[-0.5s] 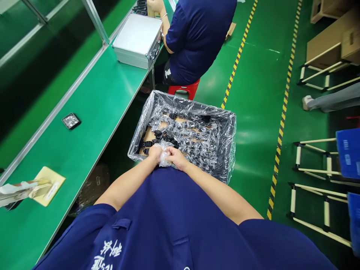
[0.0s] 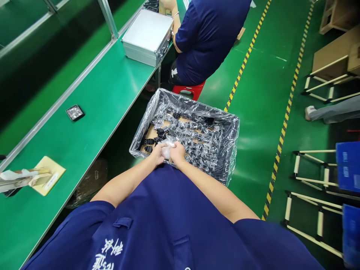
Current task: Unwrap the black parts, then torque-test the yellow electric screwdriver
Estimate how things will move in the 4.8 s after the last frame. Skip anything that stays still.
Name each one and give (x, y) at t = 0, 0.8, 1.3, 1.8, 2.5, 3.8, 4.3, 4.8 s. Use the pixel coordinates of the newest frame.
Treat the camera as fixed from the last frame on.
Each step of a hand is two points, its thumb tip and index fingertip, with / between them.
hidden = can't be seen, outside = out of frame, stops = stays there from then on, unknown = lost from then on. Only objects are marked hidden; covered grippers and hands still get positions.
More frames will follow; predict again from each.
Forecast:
crumpled ball of clear plastic wrap: (167, 151) (169, 152) (165, 148) (168, 150) (161, 147) (119, 195) hidden hidden
plastic-lined cardboard box: (89, 184) (89, 184) (89, 184) (89, 184) (89, 184) (89, 184) (96, 185) (105, 186)
left hand: (170, 147)/(169, 145) (168, 149)/(169, 151) (166, 154)/(163, 151) (169, 155)/(163, 151) (165, 152)/(162, 151) (117, 194)/(115, 195) unknown
right hand: (172, 149)/(173, 149) (173, 150)/(175, 149) (165, 161)/(166, 157) (170, 158)/(172, 152) (163, 157)/(167, 154) (129, 189)/(130, 181) unknown

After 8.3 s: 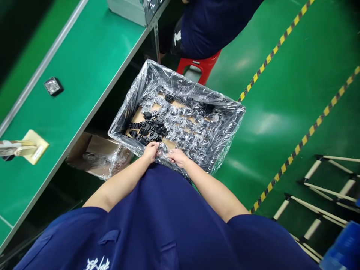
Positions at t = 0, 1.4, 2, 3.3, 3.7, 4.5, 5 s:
bunch of clear plastic wrappers: hidden hidden hidden hidden hidden (149, 150) (157, 150)
small black plastic part: (163, 152) (159, 148) (158, 146) hidden hidden hidden hidden
right hand: (164, 155)/(166, 153) (162, 144)/(161, 142) (168, 141)/(170, 146) (166, 146)/(169, 146) (166, 148)/(169, 148) (164, 149)/(162, 148) (161, 143)/(163, 147)

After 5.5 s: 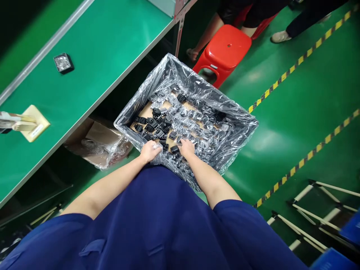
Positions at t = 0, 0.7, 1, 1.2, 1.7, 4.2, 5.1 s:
bunch of clear plastic wrappers: (156, 148) (162, 158) (157, 154) (152, 156) (159, 154) (152, 147) (148, 155)
small black plastic part: hidden (178, 151) (179, 144) (174, 149) hidden hidden hidden
left hand: (160, 147)/(157, 148) (174, 155)/(172, 143) (163, 147)/(162, 150) (156, 152)/(155, 151) (169, 149)/(163, 141) (155, 145)/(155, 145) (155, 146)/(152, 147)
right hand: (179, 145)/(179, 141) (184, 141)/(185, 144) (176, 145)/(177, 142) (178, 144)/(178, 141) (180, 146)/(184, 147) (171, 153)/(173, 148) (165, 152)/(164, 154)

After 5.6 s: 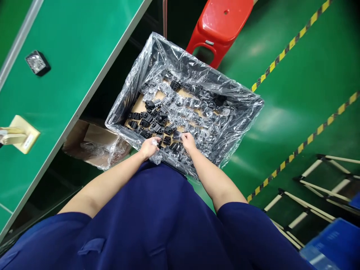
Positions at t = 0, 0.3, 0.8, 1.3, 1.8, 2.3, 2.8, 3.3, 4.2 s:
bunch of clear plastic wrappers: (155, 151) (162, 151) (160, 141) (156, 142) (156, 151) (163, 146) (155, 146) (163, 154) (160, 149)
small black plastic part: (177, 136) (172, 139) (168, 143) hidden hidden hidden hidden hidden hidden
small black plastic part: hidden hidden hidden hidden (165, 141) (173, 135) (175, 137) hidden hidden
small black plastic part: hidden hidden hidden hidden hidden hidden hidden (178, 138) (170, 140)
left hand: (159, 147)/(161, 139) (168, 139)/(165, 134) (165, 138)/(163, 138) (155, 141)/(154, 138) (164, 145)/(163, 139) (167, 139)/(164, 141) (155, 142)/(156, 139) (173, 145)/(168, 134) (163, 139)/(159, 143)
right hand: (182, 134)/(181, 136) (179, 136)/(180, 139) (182, 138)/(182, 138) (169, 152)/(167, 152) (174, 142)/(174, 145) (180, 141)/(180, 141) (173, 152)/(172, 155) (181, 144)/(180, 145) (177, 137)/(177, 138)

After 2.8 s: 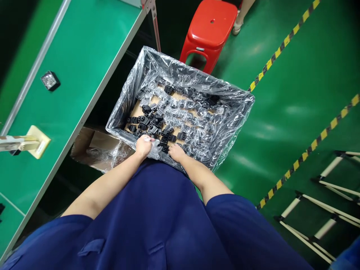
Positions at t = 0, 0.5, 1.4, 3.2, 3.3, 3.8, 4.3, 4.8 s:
bunch of clear plastic wrappers: (151, 146) (158, 154) (156, 149) (163, 144) (165, 145) (159, 142) (159, 139) (161, 147)
left hand: (151, 143)/(152, 139) (167, 144)/(163, 134) (158, 140)/(155, 144) (167, 144)/(170, 134) (168, 145)/(170, 133) (163, 142)/(160, 143) (160, 138)/(160, 140) (167, 137)/(168, 133)
right hand: (170, 153)/(170, 156) (174, 143)/(175, 144) (172, 138)/(173, 138) (175, 136)/(177, 138) (172, 136)/(175, 139) (193, 146)/(190, 140) (194, 143)/(190, 141) (177, 133)/(177, 132)

